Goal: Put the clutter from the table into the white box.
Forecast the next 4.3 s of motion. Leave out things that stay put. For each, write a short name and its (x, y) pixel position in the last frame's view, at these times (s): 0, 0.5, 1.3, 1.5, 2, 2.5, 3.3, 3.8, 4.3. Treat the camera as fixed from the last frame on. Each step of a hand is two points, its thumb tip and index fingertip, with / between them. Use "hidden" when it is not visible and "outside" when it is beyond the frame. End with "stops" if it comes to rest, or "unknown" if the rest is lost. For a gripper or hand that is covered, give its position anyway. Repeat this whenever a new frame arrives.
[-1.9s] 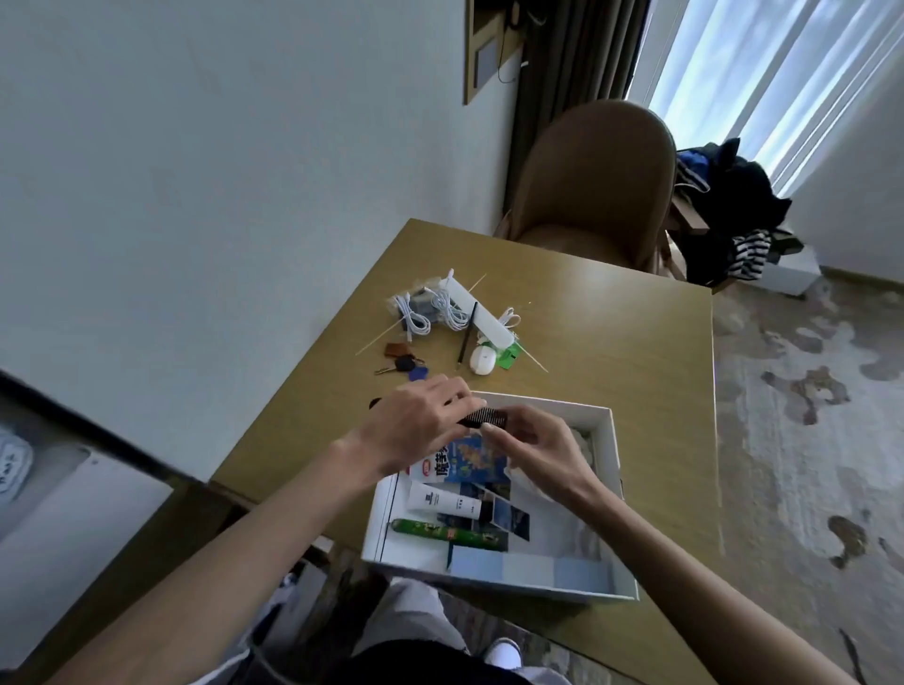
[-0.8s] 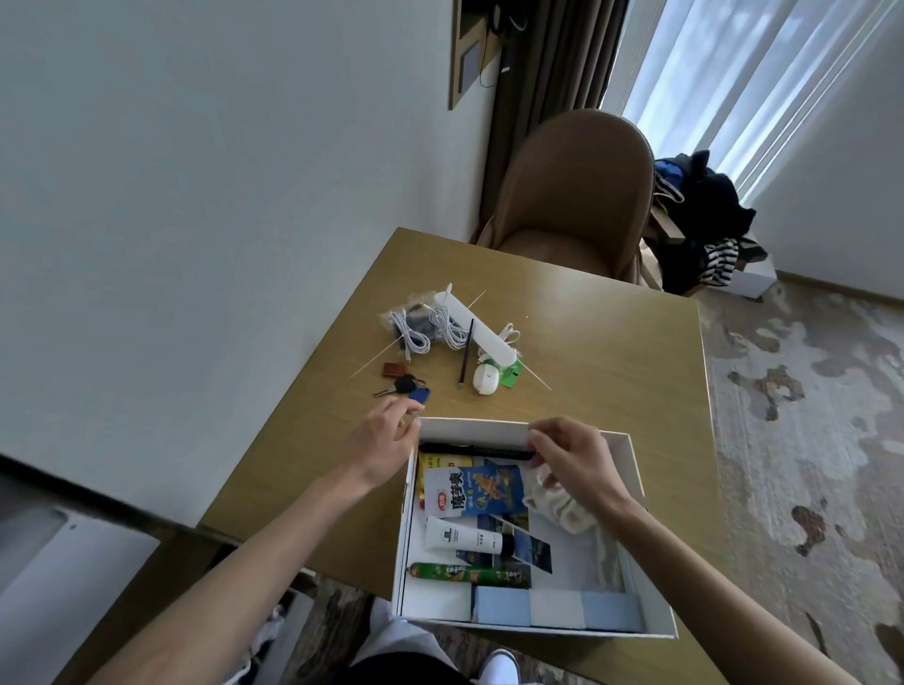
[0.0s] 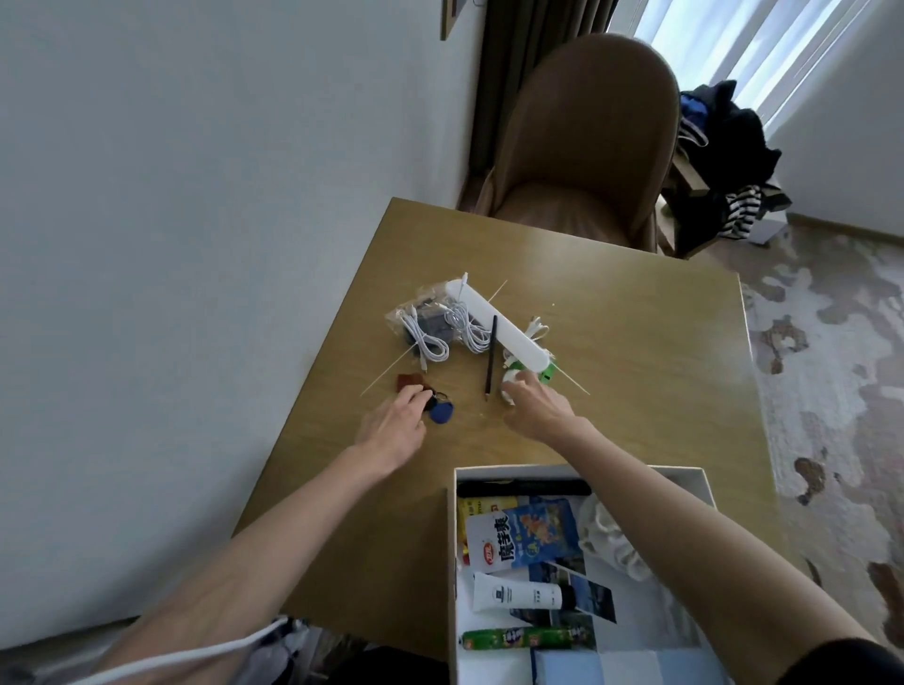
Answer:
bunch of keys with blue and brown fobs: (429, 400) (432, 412) (435, 405) (453, 427) (479, 504) (511, 552) (557, 555) (560, 564) (560, 564)
round white earbud case: (511, 386) (504, 404) (520, 464) (521, 560) (490, 667) (509, 670) stops
left hand: (419, 416)/(428, 383) (429, 422)/(430, 398) (432, 384)/(441, 398) (447, 398)/(468, 411) (507, 480)/(507, 468) (544, 519)/(562, 531) (583, 545)/(582, 540) (464, 393)/(468, 392) (421, 329)/(395, 340)
right hand: (514, 414)/(509, 386) (511, 410)/(507, 391) (502, 494)/(505, 449) (507, 593)/(502, 548) outside/(491, 653) (513, 676)/(528, 652) (637, 538)/(621, 511) (532, 393)/(522, 389) (491, 375)/(489, 389)

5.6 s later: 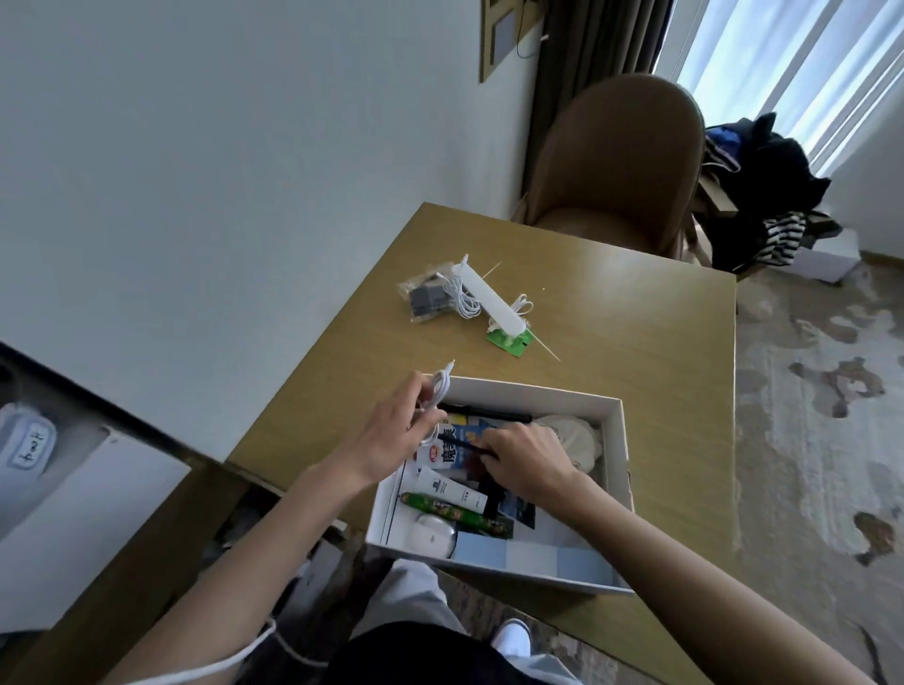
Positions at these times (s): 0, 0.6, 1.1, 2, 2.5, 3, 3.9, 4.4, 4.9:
black pencil: (466, 445) (478, 422) hidden hidden hidden hidden hidden hidden hidden
coiled white cable with tie: (436, 394) (483, 456) (469, 448) (469, 448) (469, 448) (469, 448) (469, 448) (469, 448) hidden
large coiled white cable: (460, 295) (460, 295) (460, 295) (460, 295) (457, 301) (464, 303) (490, 376) (511, 396) (489, 426)
small coiled white cable: (518, 308) (518, 308) (518, 308) (519, 324) (519, 333) (517, 344) (547, 381) (565, 399) (521, 435)
left hand: (444, 409)/(433, 400) (477, 464)/(486, 442) (461, 401)/(469, 395) (431, 305)/(434, 290) (437, 308)/(453, 301) (447, 293)/(462, 292) (490, 371)/(498, 359) (506, 404)/(523, 383) (476, 442)/(488, 416)
right hand: (484, 448)/(489, 446) (547, 430)/(545, 423) (529, 403)/(523, 394) (478, 305)/(494, 296) (530, 323)/(520, 308) (513, 340)/(511, 339) (542, 387)/(547, 394) (567, 409)/(567, 413) (526, 446)/(528, 445)

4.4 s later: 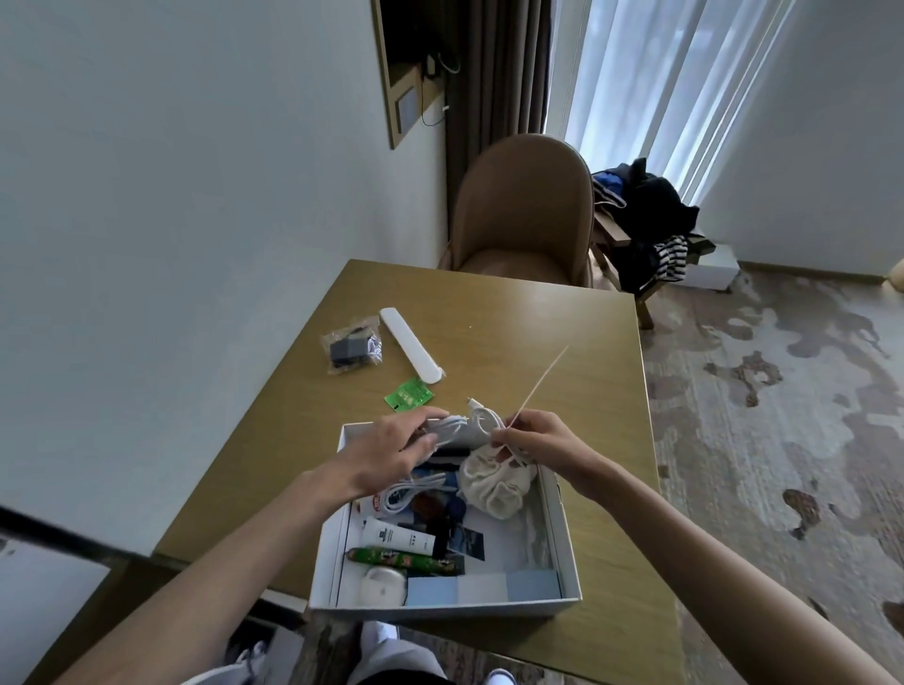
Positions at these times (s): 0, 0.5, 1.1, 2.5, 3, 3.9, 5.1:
large coiled white cable: (441, 431) (428, 464) (422, 464) (412, 461) stops
small coiled white cable: (492, 425) (455, 466) (417, 511) (405, 503) stops
green sachet: (408, 395) (408, 395) (408, 395) (408, 395) (399, 407) (402, 370) (478, 535)
black adapter in clear plastic bag: (352, 347) (352, 347) (352, 347) (352, 347) (359, 348) (342, 372) (399, 437)
left hand: (435, 439)/(449, 416) (416, 482)/(425, 455) (398, 458)/(417, 444) (346, 394)/(357, 387) (348, 359)/(344, 330) (339, 395)/(325, 365) (393, 490)/(379, 427)
right hand: (493, 435)/(494, 438) (461, 477)/(464, 475) (429, 515)/(438, 502) (416, 387)/(402, 374) (415, 409)/(404, 389) (405, 373)/(406, 367) (496, 512)/(480, 505)

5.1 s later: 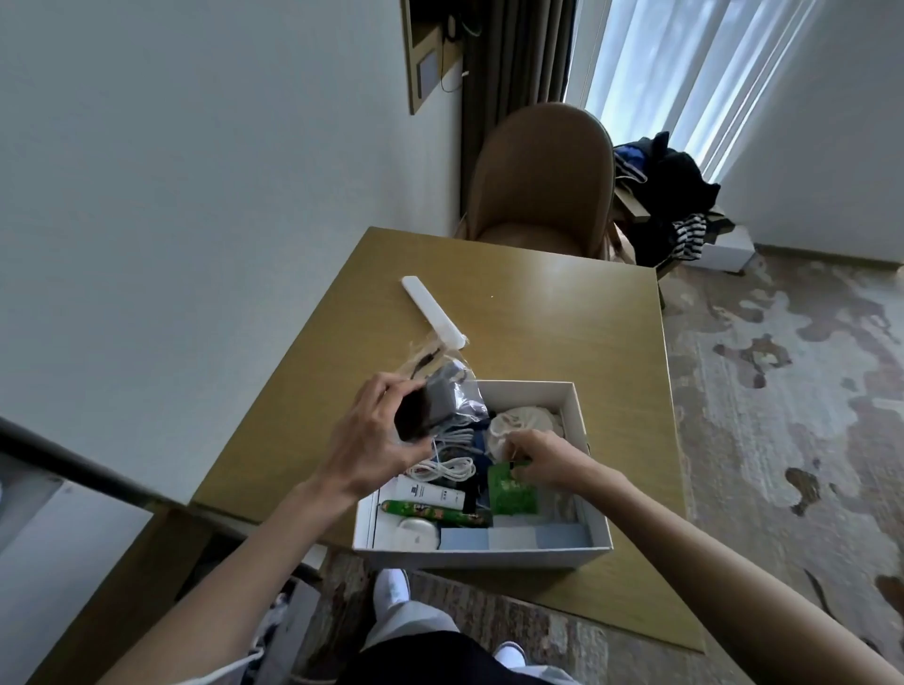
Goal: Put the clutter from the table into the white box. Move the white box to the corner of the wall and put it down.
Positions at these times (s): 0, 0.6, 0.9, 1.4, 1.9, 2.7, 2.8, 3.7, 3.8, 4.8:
green sachet: (511, 489) (526, 501) (526, 501) hidden hidden hidden hidden hidden hidden hidden
black adapter in clear plastic bag: (435, 395) (448, 394) (515, 463) (523, 490) stops
long flat white case: (434, 312) (434, 312) (434, 312) (434, 312) (433, 313) (475, 280) (488, 290) (470, 469) (464, 482) (638, 440)
open white cardboard box: (483, 475) (483, 475) (483, 475) (483, 475) (483, 475) (483, 475) (483, 475) (477, 457) (475, 458) (599, 423)
left hand: (433, 443)/(419, 382) (437, 437)/(429, 377) (505, 494)/(513, 438) (503, 442)/(505, 430) (427, 371)/(427, 376) (420, 383)/(412, 394) (422, 379)/(414, 393) (373, 448)/(364, 431) (372, 445)/(363, 427) (491, 391)/(492, 392)
right hand: (525, 470)/(510, 463) (514, 428)/(504, 431) (562, 425)/(562, 432) (541, 413)/(533, 410) (455, 329)/(457, 320) (490, 316)/(493, 324) (510, 326)/(511, 334) (541, 471)/(530, 470) (530, 486)/(523, 480) (721, 467)/(718, 481)

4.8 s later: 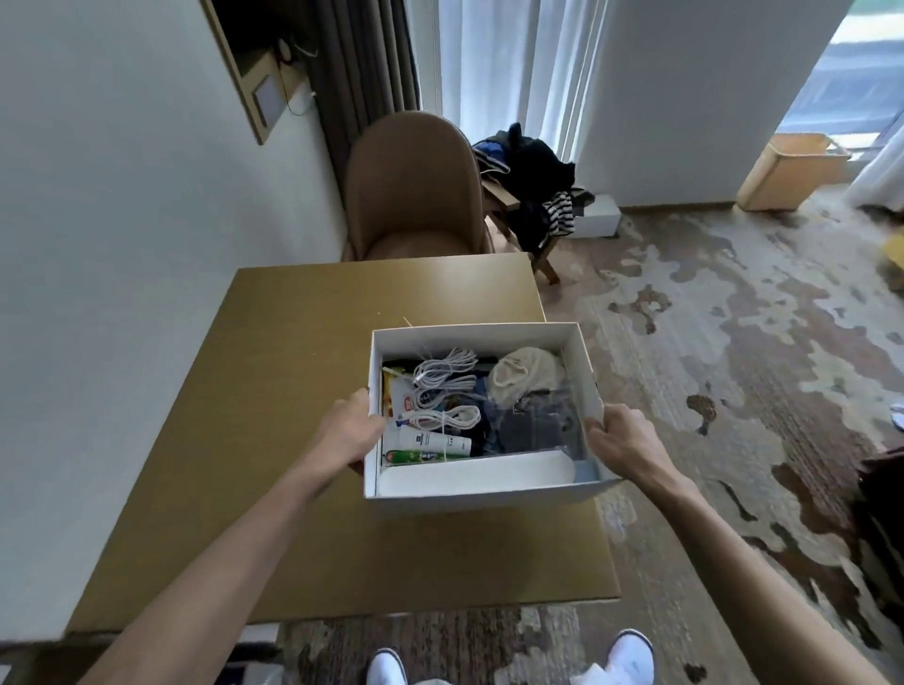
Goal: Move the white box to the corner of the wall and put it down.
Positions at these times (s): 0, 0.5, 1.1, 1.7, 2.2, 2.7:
open white cardboard box: (486, 415) (696, 364) (753, 255) (747, 161) (686, 128) (636, 151)
left hand: (372, 414)/(375, 415) (606, 372)/(596, 368) (689, 242)/(682, 243) (701, 157)/(693, 158) (651, 122)/(644, 123) (611, 143)/(606, 143)
right hand: (595, 426)/(597, 439) (796, 362)/(799, 378) (845, 262)/(845, 266) (811, 161)/(813, 162) (733, 123)/(730, 128) (670, 142)/(670, 147)

